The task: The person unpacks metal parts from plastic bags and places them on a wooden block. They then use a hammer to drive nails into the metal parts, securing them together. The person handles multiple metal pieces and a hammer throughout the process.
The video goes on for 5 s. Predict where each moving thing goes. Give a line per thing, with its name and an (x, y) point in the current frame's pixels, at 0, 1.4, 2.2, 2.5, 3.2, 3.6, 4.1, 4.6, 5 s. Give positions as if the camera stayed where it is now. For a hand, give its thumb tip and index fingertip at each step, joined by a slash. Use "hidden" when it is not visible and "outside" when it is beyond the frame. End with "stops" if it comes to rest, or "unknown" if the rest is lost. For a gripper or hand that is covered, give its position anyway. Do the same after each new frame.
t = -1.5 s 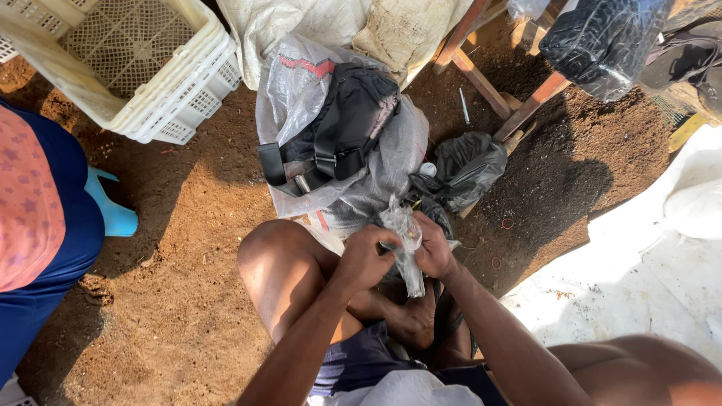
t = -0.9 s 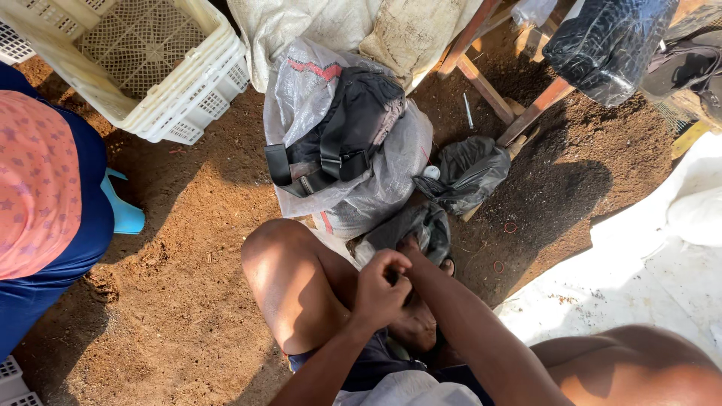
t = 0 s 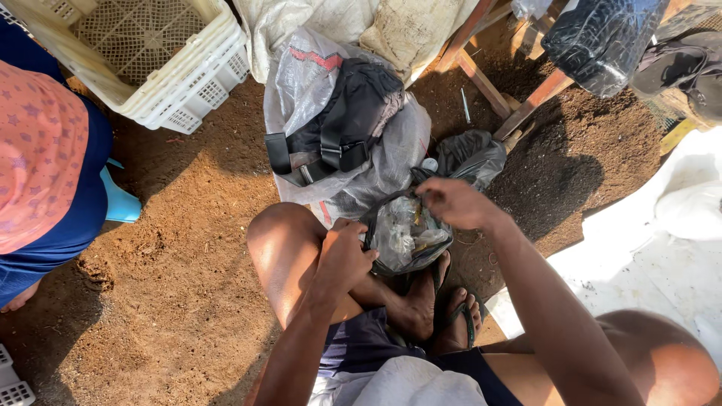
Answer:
black plastic bag: (408, 235) (412, 250) (408, 239) (410, 242) (417, 233) (424, 244) (415, 235) (413, 237) (416, 247)
left hand: (377, 253)/(366, 228) (434, 233)/(429, 207) (433, 232)/(436, 228) (429, 232)/(427, 220) (421, 227)/(415, 222) (417, 227)/(414, 224) (417, 227)/(406, 230) (406, 246)/(398, 248) (425, 231)/(418, 230)
right hand: (433, 214)/(422, 191) (415, 242)/(413, 227) (436, 232)/(430, 215) (431, 223)/(429, 220) (428, 236)/(426, 231) (429, 219)/(413, 205) (425, 216)/(429, 209) (435, 210)/(440, 205) (422, 212)/(424, 222)

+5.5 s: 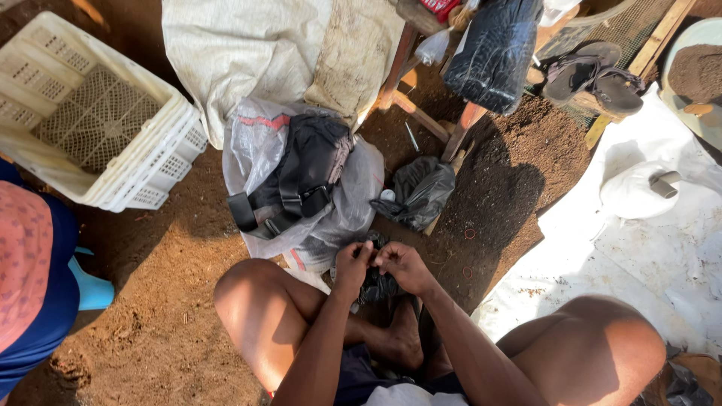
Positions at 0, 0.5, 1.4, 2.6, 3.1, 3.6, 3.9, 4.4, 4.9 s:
black plastic bag: (376, 280) (387, 285) (383, 297) (385, 296) (382, 286) (386, 281) (387, 282) (387, 286) (384, 230)
left hand: (370, 244)/(374, 254) (379, 260)/(381, 255) (370, 250)/(370, 247) (372, 260)/(365, 250) (371, 265)/(366, 257) (377, 264)/(374, 262) (377, 264)/(374, 263) (376, 269)/(371, 268) (327, 255)/(319, 248)
right hand: (377, 259)/(380, 262) (379, 260)/(386, 256) (377, 269)/(383, 262) (381, 262)/(377, 256) (381, 265)/(379, 262) (385, 259)/(382, 261) (382, 259)/(379, 261) (385, 276)/(382, 262) (395, 217)/(394, 211)

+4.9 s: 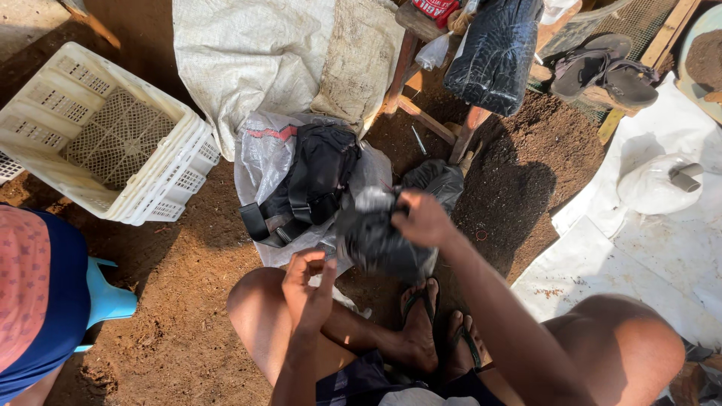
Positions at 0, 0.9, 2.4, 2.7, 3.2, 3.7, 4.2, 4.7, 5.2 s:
crumpled clear plastic wrapper: (373, 200) (474, 113) hidden hidden hidden hidden hidden hidden hidden
black plastic bag: (384, 237) (484, 131) hidden hidden hidden hidden hidden hidden hidden
left hand: (334, 263)/(325, 257) outside outside/(641, 391) outside/(627, 383) (610, 380)/(620, 358) (586, 384)/(587, 363) outside/(607, 394) outside outside
right hand: (399, 221)/(398, 216) (621, 248)/(622, 227) outside outside outside outside outside outside outside

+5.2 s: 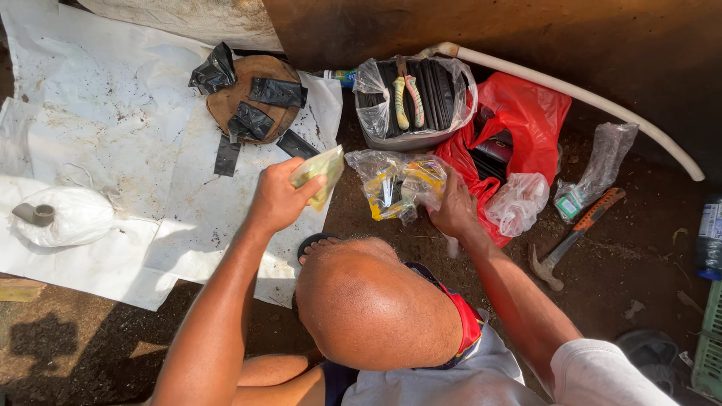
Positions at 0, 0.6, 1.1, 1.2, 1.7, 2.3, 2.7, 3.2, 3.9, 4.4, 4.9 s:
green and yellow packet: (319, 175) (396, 195) (387, 209) (386, 209) (372, 195) hidden hidden hidden hidden hidden hidden
clear plastic bag with yellow print: (400, 184) (412, 193) (422, 203) (420, 204) (405, 187) (488, 217) (701, 262) outside stops
white translucent plastic bag: (518, 203) (518, 203) (518, 203) (518, 203) (518, 203) (518, 203) (518, 203) (511, 192) (563, 218) (669, 282) (600, 285)
left hand: (323, 180)/(315, 179) (383, 199)/(380, 187) (375, 224)/(378, 208) (373, 221)/(377, 205) (371, 222)/(377, 208) (380, 194)/(388, 175) (411, 164)/(416, 148) (426, 170)/(433, 154) (429, 183)/(434, 169) (412, 183)/(416, 169) (384, 184)/(387, 169)
right hand: (426, 212)/(445, 157) (432, 221)/(437, 184) (426, 250)/(456, 184) (432, 243)/(456, 190) (377, 236)/(386, 162) (437, 238)/(442, 216) (622, 256)/(635, 257) (496, 215)/(541, 186) (601, 220)/(579, 202) (668, 289)/(683, 279) (571, 300)/(605, 263)

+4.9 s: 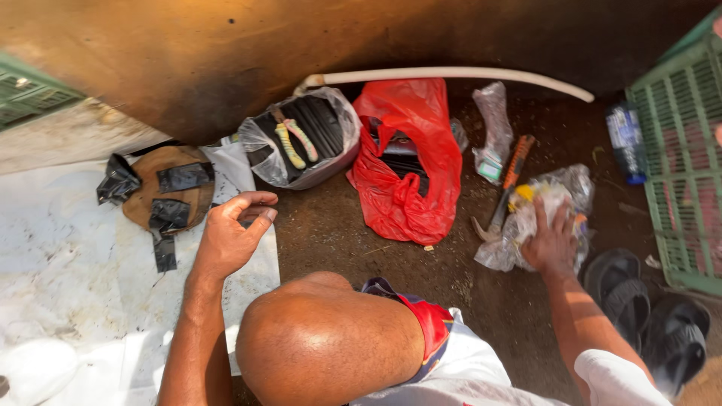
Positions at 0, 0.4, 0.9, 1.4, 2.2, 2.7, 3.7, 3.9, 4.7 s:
white translucent plastic bag: (541, 220) (513, 214) stops
crumpled black plastic sleeve: (117, 180) (117, 180) (117, 180) (117, 180) (100, 182) (211, 216) hidden hidden hidden
folded black plastic sleeve: (169, 214) (169, 214) (169, 214) (169, 214) (122, 193) hidden hidden hidden hidden
short flat black plastic sleeve: (165, 251) (165, 251) (165, 251) (165, 251) (129, 233) (128, 238) (182, 352) (182, 352) hidden
long flat black plastic sleeve: (224, 205) (224, 205) (224, 205) (224, 205) (224, 205) (179, 209) hidden hidden hidden
round wooden block: (168, 188) (168, 188) (168, 188) (168, 188) (168, 188) (168, 188) (168, 188) (168, 188) (107, 238)
left hand: (273, 214)/(273, 198) (214, 250)/(214, 236) (140, 286)/(130, 281) (150, 289)/(142, 286) (149, 249)/(126, 243) (145, 258)/(140, 255) (173, 317)/(170, 314) (155, 258)/(148, 254) (82, 257)/(95, 260)
right hand: (526, 243)/(540, 197) (501, 219)/(521, 179) (384, 173)/(379, 165) (161, 221)/(140, 175) (137, 180)/(87, 158) (224, 224)/(219, 196) (186, 256)/(175, 238) (183, 152)/(198, 154) (159, 206)/(171, 203)

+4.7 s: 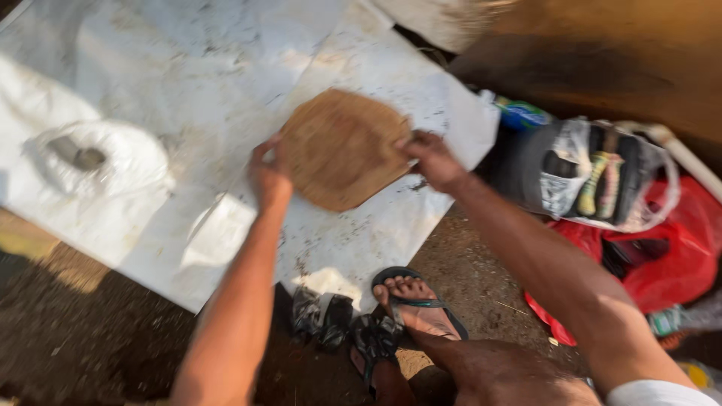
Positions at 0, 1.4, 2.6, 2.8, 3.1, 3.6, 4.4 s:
green and yellow packet: hidden hidden hidden (700, 378) (700, 378) outside (592, 313)
round wooden block: (343, 150) (371, 264) stops
claw hammer with orange handle: hidden (715, 382) (716, 366) stops
left hand: (280, 134)/(274, 136) (492, 285)/(481, 272) (533, 284)/(527, 269) (550, 291)/(545, 275) (556, 297)/(550, 280) (562, 315)/(560, 297) (562, 326)/(559, 315)
right hand: (398, 143)/(394, 137) (633, 368)/(636, 370) (677, 392)/(699, 386) outside (682, 398)/(696, 392) outside (653, 322)/(667, 315)

